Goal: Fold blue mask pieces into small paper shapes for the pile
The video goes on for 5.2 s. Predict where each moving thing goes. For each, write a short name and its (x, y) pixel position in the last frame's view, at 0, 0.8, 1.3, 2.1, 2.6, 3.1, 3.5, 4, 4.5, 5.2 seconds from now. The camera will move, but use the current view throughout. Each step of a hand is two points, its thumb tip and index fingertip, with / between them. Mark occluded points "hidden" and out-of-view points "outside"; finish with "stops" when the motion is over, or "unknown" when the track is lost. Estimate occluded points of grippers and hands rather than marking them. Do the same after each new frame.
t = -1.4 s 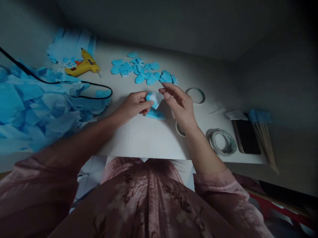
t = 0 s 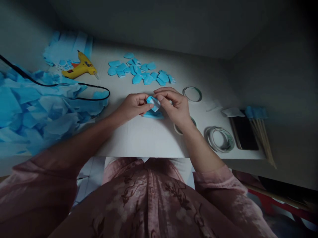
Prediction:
blue and white mask piece: (154, 103) (154, 100) (154, 104) (152, 90) (154, 87) (153, 88) (149, 89) (150, 89) (156, 91) (152, 92)
left hand: (154, 106)/(150, 106) (154, 107)/(149, 107) (156, 110)/(148, 110) (150, 89)/(144, 98) (151, 97)/(147, 99) (154, 102)/(151, 100) (152, 94)/(142, 106) (150, 93)/(141, 106) (152, 98)/(145, 108) (152, 96)/(143, 108)
right hand: (156, 96)/(153, 99) (152, 100)/(155, 95) (156, 98)/(157, 99) (166, 93)/(165, 76) (156, 99)/(155, 96) (155, 100)/(155, 99) (153, 101)/(154, 100) (162, 96)/(159, 90) (157, 99)/(156, 98) (155, 96)/(158, 93)

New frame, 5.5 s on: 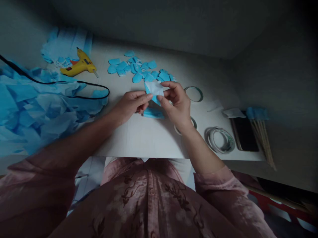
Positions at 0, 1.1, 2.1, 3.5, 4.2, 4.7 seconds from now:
blue and white mask piece: (154, 91) (150, 91) (154, 90) (153, 96) (162, 91) (159, 90)
left hand: (155, 95)/(144, 107) (151, 97)/(142, 106) (152, 97)/(148, 101) (151, 100)/(141, 107) (152, 100)/(151, 99) (155, 105)/(152, 105)
right hand: (156, 96)/(159, 85) (154, 101)/(154, 100) (156, 97)/(156, 94) (153, 101)/(158, 104) (159, 95)/(161, 96) (154, 97)/(161, 99)

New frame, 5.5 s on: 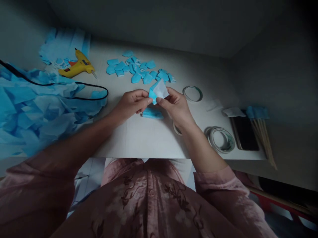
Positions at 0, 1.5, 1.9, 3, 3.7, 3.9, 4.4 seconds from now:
blue and white mask piece: (158, 91) (156, 100) (155, 104) (154, 100) (153, 103) stops
left hand: (152, 99)/(148, 103) (151, 104)/(145, 109) (153, 106)/(146, 111) (153, 100)/(146, 107) (153, 101)/(146, 109) (152, 97)/(145, 107) (152, 101)/(145, 107)
right hand: (153, 97)/(156, 96) (157, 94)/(157, 87) (154, 99)/(155, 99) (163, 91)/(157, 89) (156, 96)/(155, 98) (156, 98)/(154, 99) (158, 101)/(152, 100)

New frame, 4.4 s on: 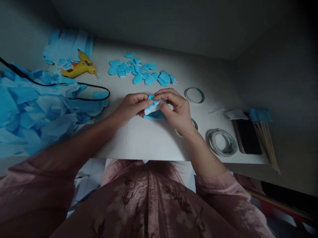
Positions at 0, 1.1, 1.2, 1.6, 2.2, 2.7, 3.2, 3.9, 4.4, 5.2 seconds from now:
blue and white mask piece: (152, 105) (153, 103) (154, 102) (158, 99) (161, 95) (160, 97) (158, 97) (158, 99) (155, 99) (152, 98)
right hand: (159, 103)/(153, 102) (152, 101)/(157, 106) (150, 102)/(156, 107) (155, 102)/(159, 104) (159, 98)/(163, 101) (157, 99)/(160, 102) (156, 100)/(158, 103) (155, 102)/(158, 105) (152, 104)/(157, 107) (159, 101)/(161, 101)

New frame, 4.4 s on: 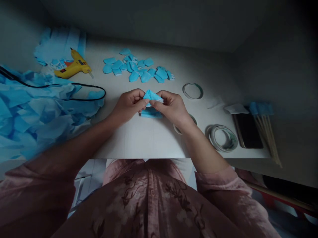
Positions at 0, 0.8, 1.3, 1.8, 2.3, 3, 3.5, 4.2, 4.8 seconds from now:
blue and white mask piece: (152, 97) (149, 96) (146, 94) (146, 94) (147, 94) (146, 94) (146, 95) (145, 96) (144, 92)
left hand: (149, 102)/(146, 103) (146, 99)/(144, 101) (145, 98)/(142, 100) (147, 98)/(143, 99) (148, 98)/(144, 99) (147, 99)/(144, 99) (148, 100)/(145, 101) (145, 101)/(144, 102) (143, 95)/(142, 98)
right hand: (149, 102)/(155, 104) (156, 98)/(158, 98) (155, 97)/(151, 99) (151, 100)/(149, 98) (152, 99)/(150, 98) (151, 100)/(149, 100) (151, 101)/(148, 100) (149, 101)/(147, 100) (188, 91)/(183, 93)

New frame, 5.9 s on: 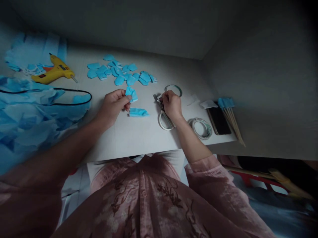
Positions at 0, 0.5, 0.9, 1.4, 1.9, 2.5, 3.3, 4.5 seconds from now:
blue and white mask piece: (131, 95) (131, 95) (134, 96) (173, 138) (160, 140) (146, 101) (142, 102) (146, 101)
white-handled scissors: (164, 115) (164, 115) (164, 115) (165, 115) (161, 116) (157, 111) stops
small strip of tape: (160, 98) (161, 94) (171, 96) (170, 97) (167, 97) (169, 99) (149, 100) (149, 102)
left hand: (132, 98)/(130, 100) (131, 98)/(130, 101) (135, 100)/(132, 102) (167, 136)/(169, 137) (156, 138)/(155, 140) (146, 104)/(143, 107) (145, 104)/(141, 107) (148, 102)/(146, 107)
right hand: (164, 96)/(161, 98) (164, 92)/(161, 93) (176, 95)/(171, 94) (169, 98)/(172, 97) (168, 98)/(171, 97) (171, 101)/(166, 102) (151, 105)/(147, 104) (151, 104)/(146, 106)

